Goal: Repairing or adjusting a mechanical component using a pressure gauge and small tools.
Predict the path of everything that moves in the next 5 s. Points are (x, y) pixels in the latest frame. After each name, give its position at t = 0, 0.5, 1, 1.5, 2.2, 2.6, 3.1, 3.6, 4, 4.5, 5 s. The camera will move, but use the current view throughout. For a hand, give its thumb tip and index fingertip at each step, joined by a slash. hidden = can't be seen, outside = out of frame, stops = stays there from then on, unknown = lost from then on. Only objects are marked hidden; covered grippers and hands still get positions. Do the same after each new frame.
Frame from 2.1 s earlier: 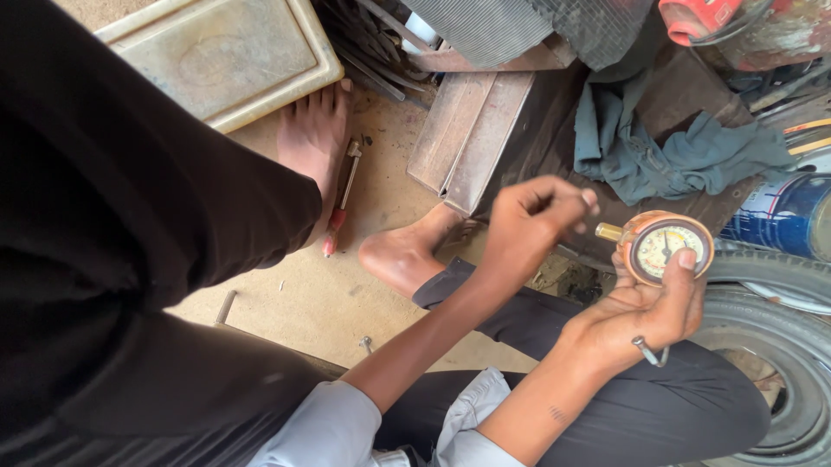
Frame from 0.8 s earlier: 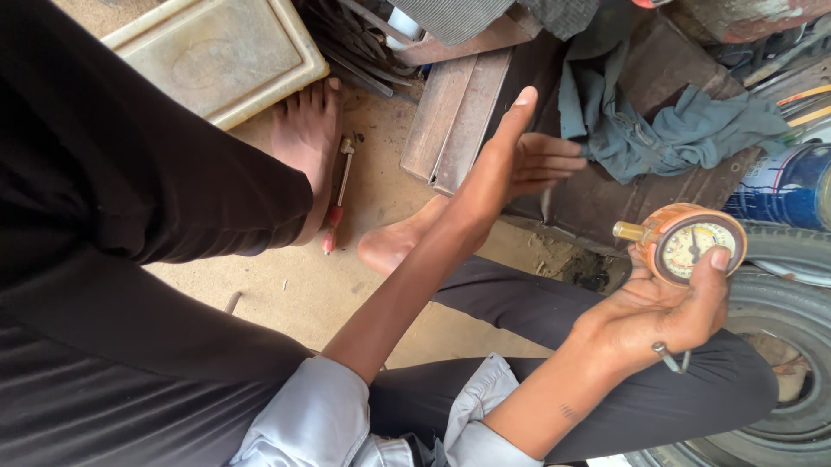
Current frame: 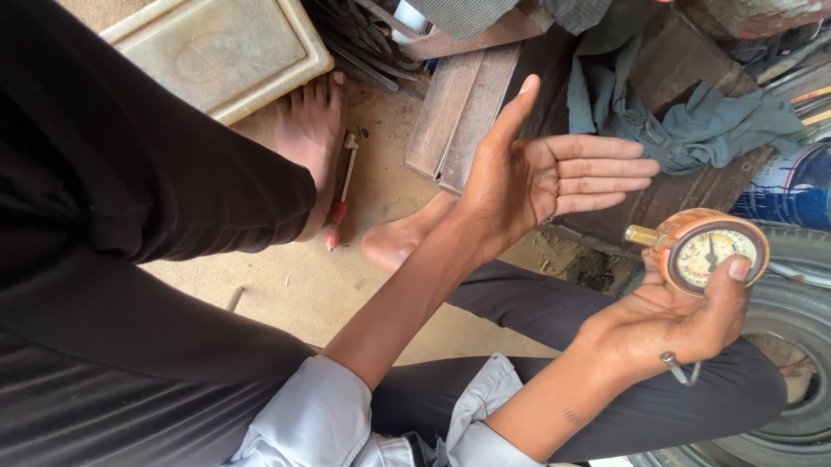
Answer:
orange round pressure gauge: (712, 253) (722, 261) (730, 270) (721, 263) (711, 253) (679, 256) (651, 240) (676, 285) (667, 395) (694, 400) (695, 279)
bent metal pick rod: (684, 374) (690, 389) (692, 395) (687, 387) (682, 381) (675, 386) (681, 315) (721, 347) (779, 383) outside (744, 328)
left hand: (527, 81)/(634, 149) (535, 89)/(622, 129) (551, 101)/(587, 113) (585, 104)/(584, 116) (548, 95)/(553, 111) (546, 96)/(548, 112) (536, 86)/(540, 106) (528, 89)/(533, 103) (494, 101)/(502, 110) (515, 102)/(521, 108) (571, 126)/(583, 123)
right hand: (746, 270)/(718, 235) (745, 287)/(724, 243) (750, 295)/(737, 246) (741, 289)/(715, 245) (729, 281)/(715, 237) (709, 281)/(707, 236) (635, 273)/(701, 246) (685, 317)/(745, 281) (660, 366)/(705, 373) (748, 420)/(748, 385) (703, 323)/(699, 304)

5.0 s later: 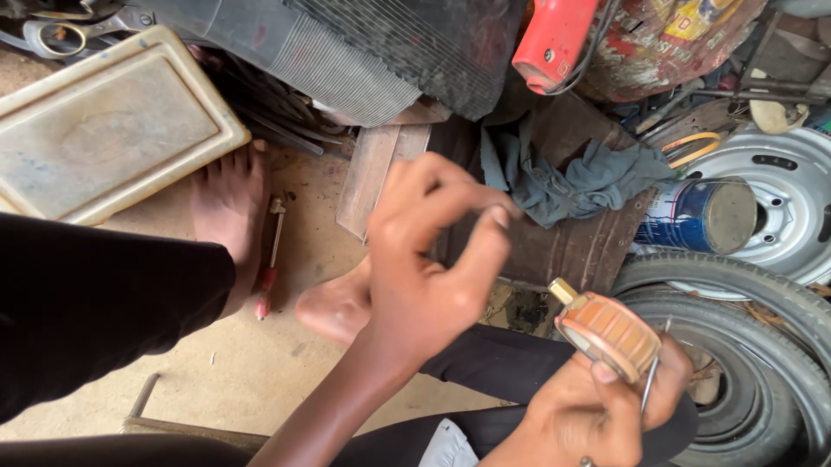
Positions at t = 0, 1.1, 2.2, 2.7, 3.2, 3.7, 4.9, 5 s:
orange round pressure gauge: (608, 335) (517, 251) (580, 275) (576, 269) (527, 250) (541, 259) (557, 248) (550, 251)
bent metal pick rod: (651, 379) (553, 326) (581, 397) (591, 347) (560, 317) (574, 324) (579, 329) (573, 363)
left hand: (485, 214)/(495, 210) (425, 198)/(449, 197) (437, 192)/(461, 206) (433, 193)/(454, 205) (452, 191)/(471, 194) (484, 237)/(480, 191) (574, 264)/(537, 193) (587, 261)/(536, 203)
right hand: (618, 376)/(613, 357) (531, 276)/(550, 247) (585, 302)/(617, 271) (581, 281)/(608, 263) (537, 261)/(553, 246) (553, 269)/(569, 255) (570, 273)/(566, 251) (579, 278)/(556, 265)

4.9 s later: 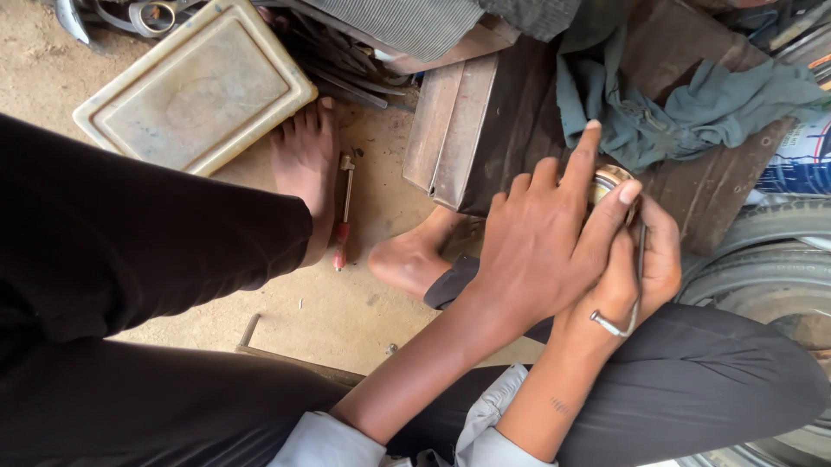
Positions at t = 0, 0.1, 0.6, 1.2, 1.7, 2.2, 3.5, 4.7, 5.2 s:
orange round pressure gauge: (610, 185) (601, 190) (539, 190) (532, 187) (507, 183) (504, 179) (503, 172) stops
bent metal pick rod: (639, 279) (630, 315) (644, 287) (679, 274) (667, 266) (656, 269) (618, 252) (623, 262) (628, 275)
left hand: (629, 200)/(584, 124) (642, 193)/(583, 136) (535, 146)/(580, 165) (500, 111)/(556, 160) (498, 129)/(534, 153) (492, 129)/(533, 151) (483, 121)/(501, 126) (486, 134)/(522, 142) (490, 130)/(524, 139)
right hand: (628, 215)/(623, 190) (637, 219)/(610, 207) (620, 231)/(639, 209) (640, 223)/(624, 200) (606, 234)/(606, 226) (579, 231)/(577, 225) (553, 210)/(552, 209) (602, 231)/(571, 218) (593, 233)/(565, 232)

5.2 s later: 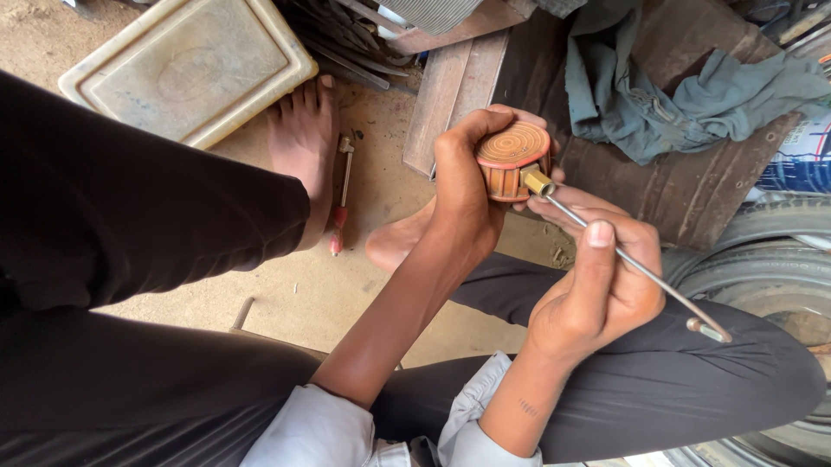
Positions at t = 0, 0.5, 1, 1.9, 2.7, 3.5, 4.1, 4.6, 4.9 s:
orange round pressure gauge: (514, 160) (515, 160) (514, 160) (513, 159) (513, 160) (489, 137) (521, 163) (496, 138) (518, 170)
bent metal pick rod: (639, 266) (638, 267) (634, 268) (634, 266) (634, 264) (628, 235) (619, 255) (616, 231) (619, 228)
left hand: (500, 115)/(535, 126) (500, 114)/(535, 128) (500, 114)/(536, 126) (498, 113)/(535, 123) (495, 112)/(532, 125) (513, 119)/(502, 126) (512, 122)/(548, 142) (518, 124)/(498, 132) (512, 122)/(529, 142)
right hand: (605, 223)/(575, 221) (598, 222)/(571, 223) (595, 224)/(571, 223) (598, 222)/(578, 211) (592, 220)/(573, 217) (566, 204)/(552, 206) (579, 203)/(570, 185) (560, 205)/(546, 212) (597, 211)/(562, 212)

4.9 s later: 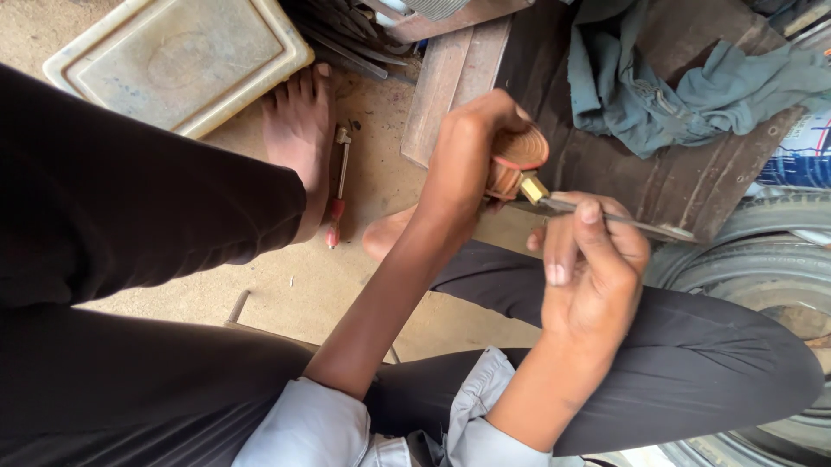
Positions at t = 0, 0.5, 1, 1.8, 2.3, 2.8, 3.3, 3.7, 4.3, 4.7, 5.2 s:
orange round pressure gauge: (517, 160) (522, 157) (482, 120) hidden hidden hidden (536, 156) (611, 154) stops
bent metal pick rod: (621, 219) (603, 245) (608, 250) (655, 238) (706, 270) (700, 273) (684, 255) (683, 269) (707, 246) (693, 246) (681, 232)
red-handled metal air chuck: (340, 188) (340, 188) (340, 188) (340, 188) (340, 188) (340, 188) (340, 188) (340, 188) (340, 188) (382, 176) (574, 238)
left hand: (511, 110)/(529, 131) (507, 125)/(556, 138) (497, 98)/(491, 108) (558, 168)/(552, 127) (566, 225)/(588, 195) (556, 234)/(575, 186) (549, 222)/(556, 168) (499, 238)/(485, 228) (403, 226)/(403, 212) (372, 212)/(378, 198) (456, 205)/(466, 194)
right hand: (598, 202)/(562, 203) (581, 192)/(581, 159) (565, 183)/(556, 168) (635, 195)/(601, 177) (706, 237)/(672, 203) (705, 243)/(673, 205) (683, 222)/(649, 190) (692, 239)/(652, 204) (718, 221)/(671, 188) (707, 225)/(659, 191) (669, 210)/(639, 189)

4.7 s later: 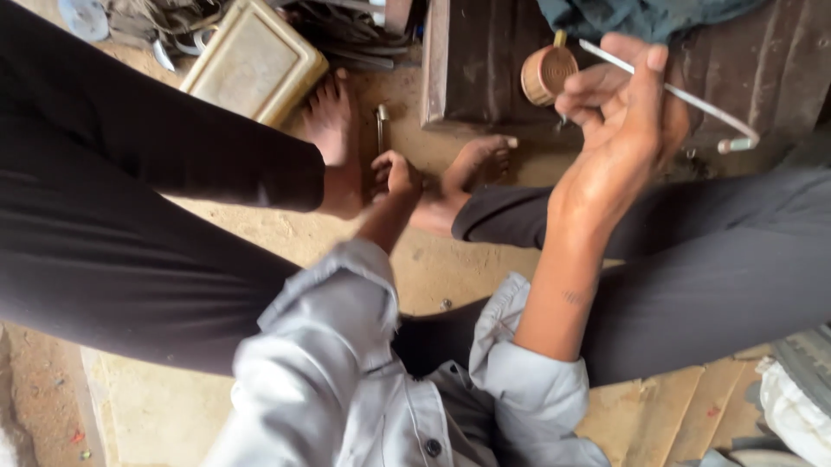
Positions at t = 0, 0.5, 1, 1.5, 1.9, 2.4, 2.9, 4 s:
bent metal pick rod: (675, 91) (624, 73) (561, 93) (530, 108) (532, 112) (512, 125) (497, 109) (531, 98)
red-handled metal air chuck: (382, 153) (435, 100) outside outside outside outside outside outside
left hand: (413, 201)/(417, 189) (396, 136)/(417, 129) (374, 99)/(374, 112) (386, 105)/(379, 104) (396, 104)/(382, 103) (402, 125)/(384, 100) (398, 38)/(392, 74) (383, 58)/(378, 85)
right hand: (666, 54)/(613, 47) (583, 51)/(558, 47) (524, 102)/(498, 91) (482, 117)/(459, 113) (476, 114)/(457, 94) (459, 104)/(451, 75) (457, 74)/(453, 43) (459, 88)/(456, 77)

